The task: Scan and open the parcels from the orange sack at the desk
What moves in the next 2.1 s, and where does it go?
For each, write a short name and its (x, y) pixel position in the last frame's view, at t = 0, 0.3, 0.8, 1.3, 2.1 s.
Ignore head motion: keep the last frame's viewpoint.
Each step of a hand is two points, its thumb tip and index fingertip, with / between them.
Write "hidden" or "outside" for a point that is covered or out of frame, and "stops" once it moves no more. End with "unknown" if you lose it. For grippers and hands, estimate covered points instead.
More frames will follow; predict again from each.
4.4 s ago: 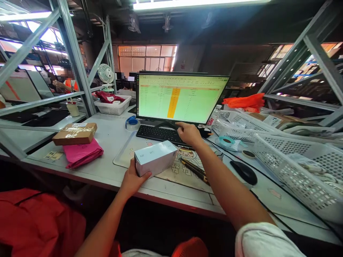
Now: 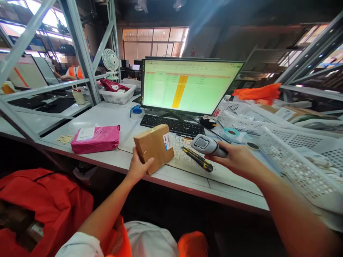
taped brown cardboard parcel: (155, 148) (147, 145) stops
grey handheld barcode scanner: (208, 146) (217, 149) (221, 145) stops
left hand: (152, 157)/(141, 146) (140, 148)/(134, 142) (136, 146)/(133, 142) stops
right hand: (206, 155)/(210, 151) (214, 154)/(220, 152) (193, 131)/(192, 128) (184, 132)/(187, 130) (182, 130)/(185, 128)

